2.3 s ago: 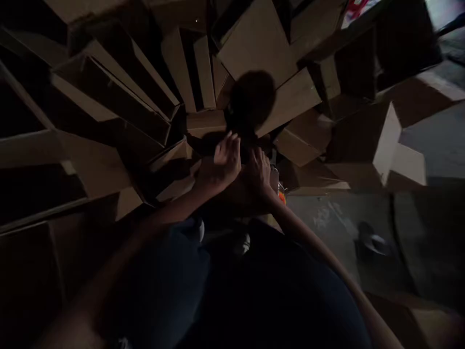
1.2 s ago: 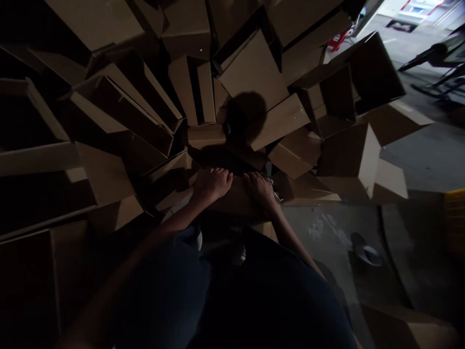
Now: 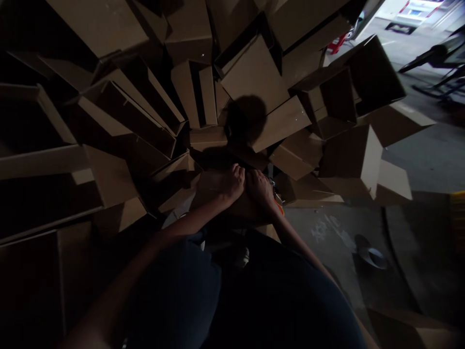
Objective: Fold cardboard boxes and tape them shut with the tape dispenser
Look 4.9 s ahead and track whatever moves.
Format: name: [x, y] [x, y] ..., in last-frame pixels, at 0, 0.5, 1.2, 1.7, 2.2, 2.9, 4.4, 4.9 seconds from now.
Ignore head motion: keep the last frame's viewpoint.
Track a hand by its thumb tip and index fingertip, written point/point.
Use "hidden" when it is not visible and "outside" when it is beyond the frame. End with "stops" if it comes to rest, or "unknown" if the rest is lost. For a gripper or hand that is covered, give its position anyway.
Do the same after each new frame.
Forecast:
left hand: [243, 176]/[244, 175] [226, 172]/[227, 171] [236, 186]/[229, 177] [233, 192]/[227, 178] [236, 190]/[228, 180] [236, 193]/[228, 180] [229, 198]/[230, 178] [215, 196]/[203, 166]
right hand: [251, 174]/[248, 177] [248, 175]/[246, 179] [243, 178]/[241, 176] stops

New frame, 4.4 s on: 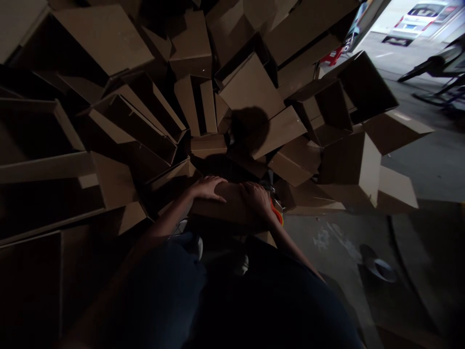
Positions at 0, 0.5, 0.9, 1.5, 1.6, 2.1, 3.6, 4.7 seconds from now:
left hand: [226, 203]/[228, 184] [213, 201]/[202, 172] [206, 199]/[205, 178] [202, 196]/[206, 180] [201, 196]/[205, 179] [206, 193]/[206, 181] [223, 195]/[208, 165] [236, 200]/[237, 187]
right hand: [241, 185]/[240, 189] [241, 185]/[240, 189] [241, 185]/[241, 190] [241, 186]/[240, 189] [241, 186]/[240, 189] [241, 186]/[241, 190] [237, 188]/[237, 179] [242, 187]/[239, 185]

